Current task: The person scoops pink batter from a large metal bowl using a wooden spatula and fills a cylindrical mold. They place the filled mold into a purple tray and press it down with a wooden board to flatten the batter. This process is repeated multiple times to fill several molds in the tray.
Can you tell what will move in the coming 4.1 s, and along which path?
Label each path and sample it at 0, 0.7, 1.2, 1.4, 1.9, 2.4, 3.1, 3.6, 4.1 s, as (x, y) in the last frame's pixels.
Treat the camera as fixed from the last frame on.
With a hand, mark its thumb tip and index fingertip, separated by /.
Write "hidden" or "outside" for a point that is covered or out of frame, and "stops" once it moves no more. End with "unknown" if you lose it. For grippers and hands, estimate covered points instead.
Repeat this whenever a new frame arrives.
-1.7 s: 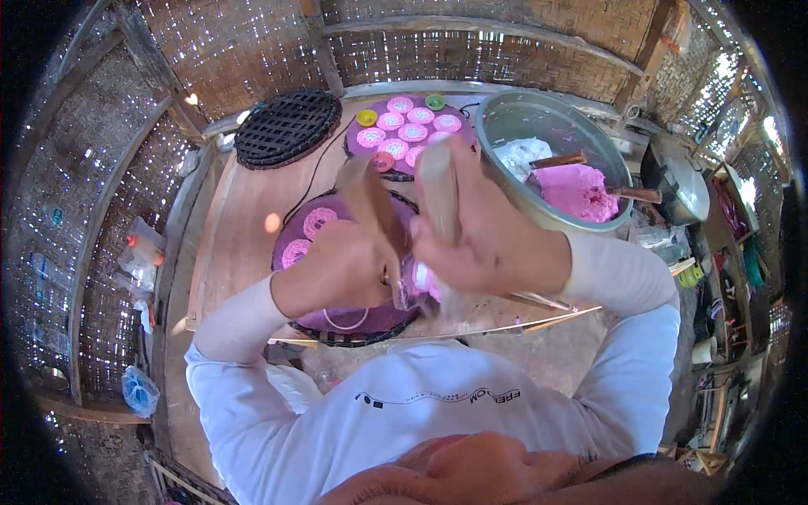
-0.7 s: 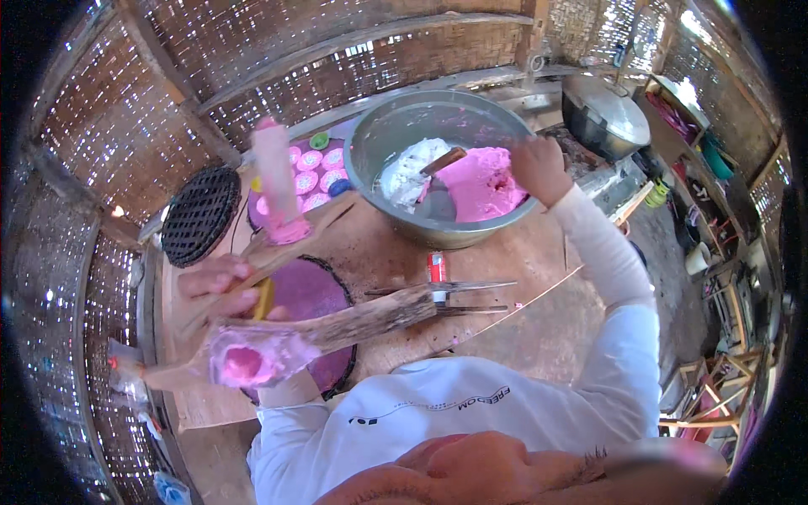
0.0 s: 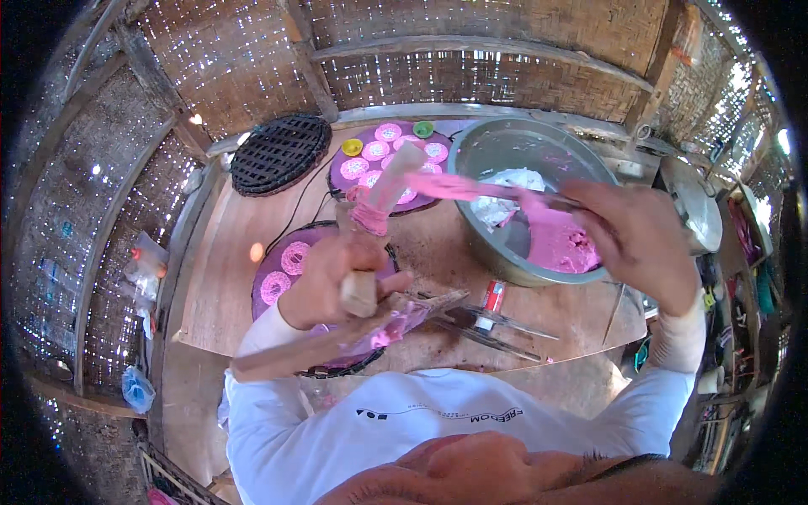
wooden press mold with brass cylinder: (379, 331) (236, 295) (249, 238) (236, 251) (346, 224) (321, 208) (286, 214) (300, 213) (308, 209)
wooden press handle with white plunger: (369, 221) (352, 262) (313, 266) (304, 234) (283, 195) (282, 183) (278, 176) (269, 182) (269, 185)
long wooden-handled spatula with pink batter: (518, 193) (437, 216) (446, 228) (474, 162) (411, 224) (327, 178) (391, 277) (360, 282) (395, 234)
left hand: (393, 286)/(383, 268) (273, 278)/(285, 240) (233, 235)/(247, 207) (226, 234)/(230, 212) (355, 226)/(340, 198) (341, 199)/(306, 182) (304, 204)/(289, 191) (304, 212)/(296, 194) (322, 200)/(303, 196)
right hand: (589, 220)/(579, 197) (495, 215)/(467, 198) (502, 210)/(473, 198) (528, 179)/(509, 153) (426, 241)/(399, 217) (382, 236)/(360, 193) (410, 285)/(388, 281) (383, 297)/(353, 311) (419, 264)/(411, 242)

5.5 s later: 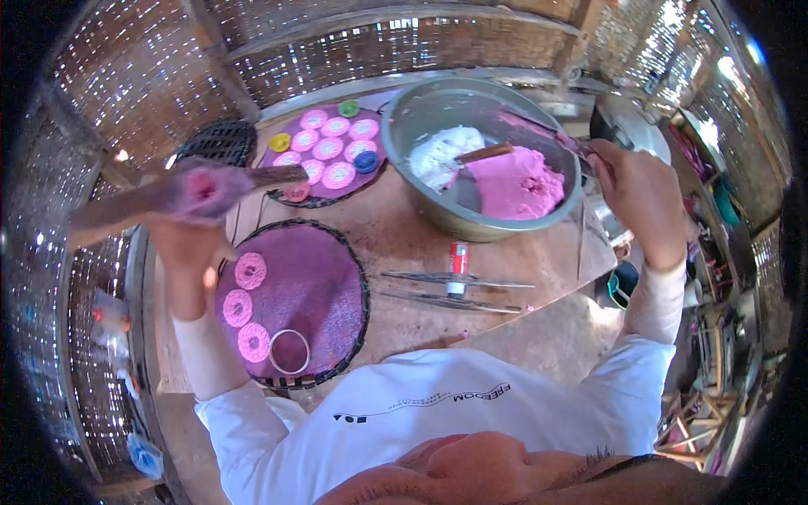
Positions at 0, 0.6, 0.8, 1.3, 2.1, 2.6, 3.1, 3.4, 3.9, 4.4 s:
wooden press mold with brass cylinder: (202, 192) (201, 254) (217, 246) (248, 333) (263, 330) (261, 357) (264, 362) (276, 350) (260, 364) (258, 335)
wooden press handle with white plunger: hidden (300, 286) (307, 291) (296, 279) (270, 296) (259, 328) (263, 337) (274, 327) (257, 343) (264, 303)
long wooden-handled spatula with pink batter: (566, 141) (558, 190) stops
left hand: (196, 184)/(199, 165) (199, 275)/(197, 236) (195, 245)/(199, 216) (277, 327)/(250, 308) (272, 348)/(255, 307) (175, 334)/(185, 325) (185, 338)/(197, 345) (199, 330)/(211, 339) (185, 342)/(196, 352) (251, 334)/(247, 307)
right hand: (600, 163)/(600, 155) (365, 242)/(307, 270) (357, 218)/(273, 285) (295, 322)/(269, 210) (298, 329)/(302, 326) (297, 304)/(319, 334) (295, 323)/(336, 341) (298, 315)/(347, 321) (283, 336)/(333, 332) (277, 309)/(308, 324)

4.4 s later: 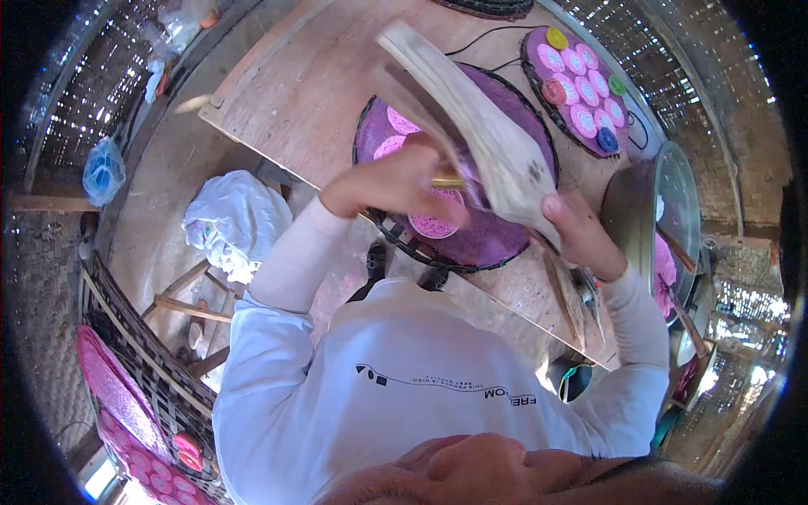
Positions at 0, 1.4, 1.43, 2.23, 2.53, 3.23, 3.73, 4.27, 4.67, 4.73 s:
wooden press mold with brass cylinder: (460, 181) (335, 136) (353, 134) (461, 131) (462, 140) (438, 117) (485, 145) (395, 104) (321, 125) (321, 126)
wooden press handle with white plunger: (508, 164) (370, 105) (393, 102) (486, 116) (485, 120) (466, 111) (512, 131) (395, 57) (305, 93) (305, 93)
white plastic ring: (436, 215) (463, 139) (457, 147) stops
left hand: (465, 177)/(470, 140) (393, 139)/(378, 94) (410, 135)/(397, 86) (390, 16)/(392, 37) (387, 28)/(388, 50) (368, 30)/(368, 52) (379, 27)/(443, 36) (419, 97)/(408, 68) (341, 121)/(327, 97) (341, 121)/(326, 98)
right hand: (542, 197)/(520, 224) (500, 135)/(494, 92) (506, 145)/(489, 102) (510, 128)/(520, 177) (510, 128)/(519, 179) (492, 127)/(513, 168) (540, 138)/(545, 180) (463, 166)/(480, 115) (453, 173)/(475, 112) (454, 173)/(476, 112)

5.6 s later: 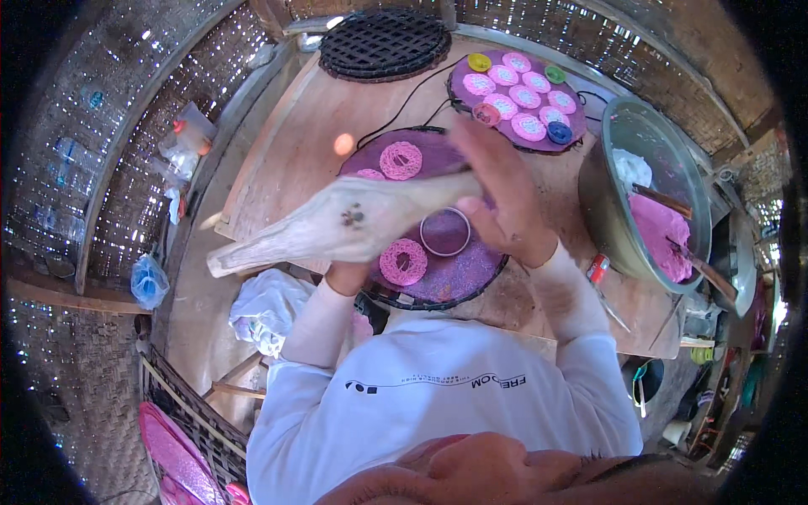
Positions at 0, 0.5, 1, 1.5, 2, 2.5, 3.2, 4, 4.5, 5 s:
wooden press mold with brass cylinder: (363, 222) (427, 223) (403, 209) (301, 159) (416, 158) (598, 203) (565, 132) (525, 137) (529, 133) (518, 118)
wooden press handle with white plunger: (351, 220) (484, 198) (628, 256) (442, 96) (519, 97) (625, 124) (580, 77) (549, 89) (560, 92) (552, 85)
long wooden-handled spatula with pink batter: (702, 268) (702, 268) (702, 268) (702, 268) (702, 268) (684, 241) (693, 275) (695, 267) (675, 295) (675, 289)
brown-handled spatula with white batter: (662, 201) (662, 201) (662, 201) (662, 201) (667, 202) (664, 170) stops
left hand: (378, 204)/(363, 178) (424, 214)/(429, 186) (414, 234)/(423, 203) (380, 132)/(370, 112) (479, 105)/(439, 76) (633, 171)/(580, 123) (588, 110)/(548, 87) (552, 111)/(512, 90) (555, 109)/(525, 85) (547, 101)/(517, 80)
right hand: (457, 193)/(463, 144) (474, 101)/(482, 63) (652, 231)/(683, 203) (553, 176)/(545, 174) (675, 220)/(679, 215) (679, 230)/(687, 228) (714, 287)/(713, 281) (713, 268)/(714, 272) (693, 302)/(693, 300) (693, 290)/(692, 294)

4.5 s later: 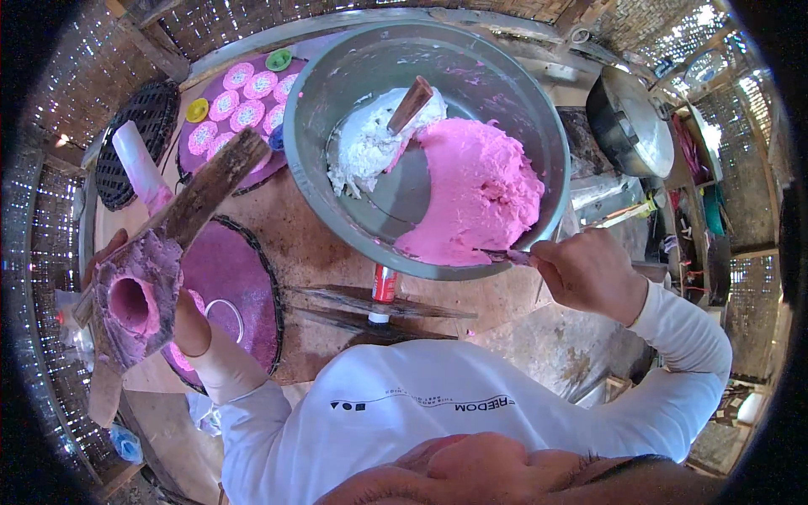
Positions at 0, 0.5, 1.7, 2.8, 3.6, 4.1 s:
wooden press mold with brass cylinder: (134, 300) (128, 283) (120, 264) (138, 303) (306, 234) (189, 216)
wooden press handle with white plunger: (153, 192) (151, 183) (155, 160) (156, 207) (184, 194) hidden
long wooden-handled spatula with pink batter: (518, 258) (501, 267) (498, 215) (480, 190) (419, 253) (394, 300)
left hand: (138, 246)/(117, 238) (138, 232)/(120, 225) (128, 226)/(112, 211) (135, 254)/(119, 247) (310, 229)/(272, 209) (210, 214)/(163, 198)
right hand: (547, 263)/(547, 258) (524, 269)/(530, 269) (445, 240)/(450, 241) (438, 228)/(445, 227) (443, 252)/(441, 220) (467, 315)/(469, 285)

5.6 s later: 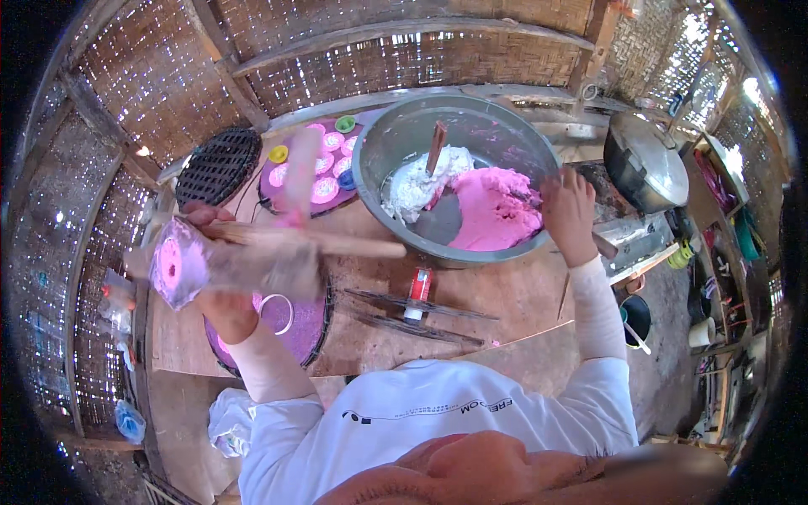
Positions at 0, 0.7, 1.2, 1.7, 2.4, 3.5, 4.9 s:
wooden press mold with brass cylinder: (181, 263) (222, 297) (226, 331) (209, 297) (246, 314) (239, 309) (191, 332)
wooden press handle with white plunger: (292, 227) (346, 239) (213, 307) (237, 266) (249, 287) (250, 292) (177, 313)
long wooden-handled spatula with pink batter: (555, 208) (548, 228) stops
left hand: (219, 251)/(203, 221) (243, 295)/(223, 277) (241, 338)/(230, 316) (211, 314)/(211, 275) (175, 284)/(188, 287) (184, 289)/(194, 302) (202, 320)/(195, 314)
right hand: (543, 189)/(546, 180) (347, 232)/(323, 241) (220, 349)/(196, 259) (250, 301)/(262, 299) (282, 280)/(309, 305) (273, 290)/(321, 282) (299, 333)/(277, 289)

